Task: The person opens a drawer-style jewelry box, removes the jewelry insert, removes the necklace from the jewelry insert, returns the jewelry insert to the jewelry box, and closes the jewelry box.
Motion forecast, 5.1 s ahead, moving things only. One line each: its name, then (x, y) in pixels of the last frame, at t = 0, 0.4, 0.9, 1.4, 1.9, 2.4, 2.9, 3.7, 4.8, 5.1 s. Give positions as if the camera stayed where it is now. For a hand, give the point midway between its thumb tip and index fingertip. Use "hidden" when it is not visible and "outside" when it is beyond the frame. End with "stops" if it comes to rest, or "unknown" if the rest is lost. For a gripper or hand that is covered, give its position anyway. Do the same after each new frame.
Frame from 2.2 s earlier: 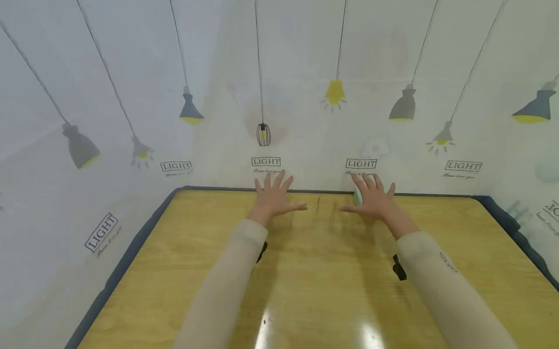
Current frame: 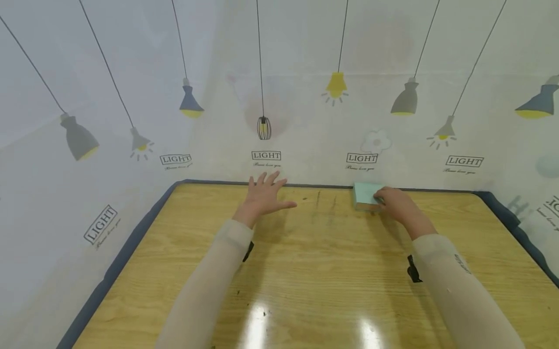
mint green drawer-style jewelry box: (367, 195) (362, 198) (355, 202) (351, 208) (345, 215) (336, 221) stops
right hand: (372, 200) (367, 203) (360, 209) (357, 213) (349, 219) (338, 223) (330, 218) stops

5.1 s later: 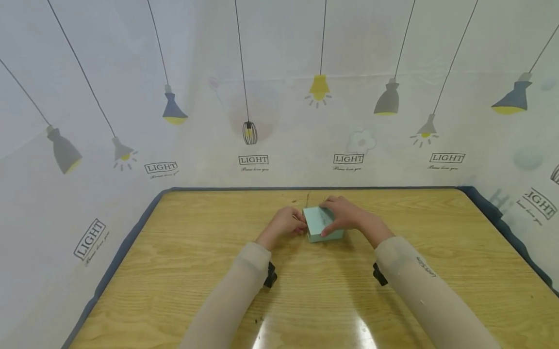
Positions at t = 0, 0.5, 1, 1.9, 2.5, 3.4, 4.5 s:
left hand: (305, 223) (304, 224) (304, 224) (300, 224) (299, 225) (295, 225) (287, 226)

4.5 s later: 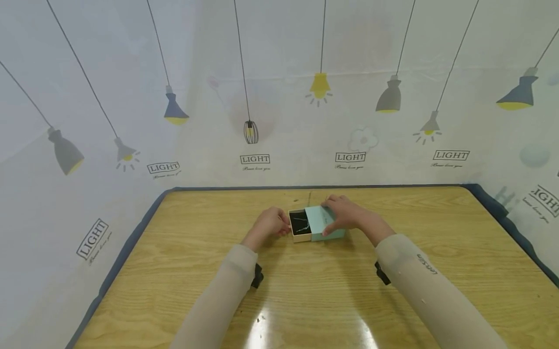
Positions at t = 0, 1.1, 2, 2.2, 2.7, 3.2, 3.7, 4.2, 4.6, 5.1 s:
left hand: (288, 225) (282, 224) (275, 225) (274, 224) (275, 225) (276, 226) (283, 219) (293, 223) stops

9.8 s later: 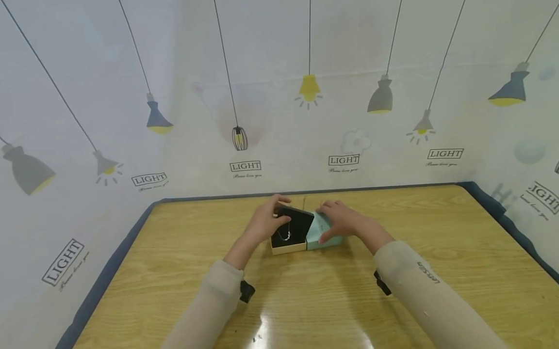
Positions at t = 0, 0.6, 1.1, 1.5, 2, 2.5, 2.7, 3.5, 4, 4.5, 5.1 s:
mint green drawer-style jewelry box: (314, 234) (310, 234) (306, 243) stops
silver necklace: (287, 234) (284, 231) (285, 230) (285, 230) (282, 228) (283, 223) (281, 222) (282, 223) (284, 229) stops
left hand: (291, 207) (289, 202) (291, 200) (291, 199) (285, 200) (274, 206) (274, 208) (274, 201) (272, 201) stops
right hand: (316, 223) (315, 223) (309, 202) (299, 206) (299, 212) (301, 211) (301, 212) (298, 212) (295, 218) stops

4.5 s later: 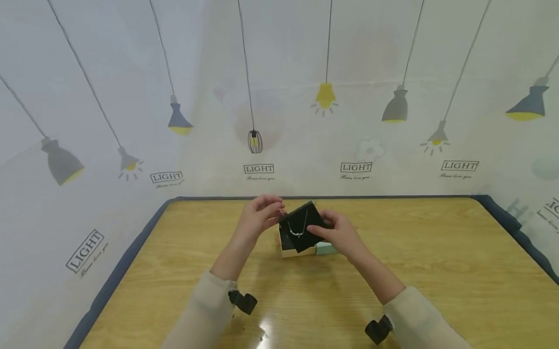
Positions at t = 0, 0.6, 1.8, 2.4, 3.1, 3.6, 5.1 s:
black square jewelry insert: (304, 227) (304, 226) (305, 228) (305, 228) (299, 232) (300, 233) (292, 240)
silver necklace: (297, 232) (296, 230) (293, 234) (292, 234) (286, 238) (284, 237) (282, 222)
left hand: (282, 201) (282, 201) (288, 205) (293, 212) (293, 214) (290, 211) (285, 197)
right hand: (309, 223) (309, 222) (308, 223) (307, 222) (299, 226) (300, 228) (297, 235)

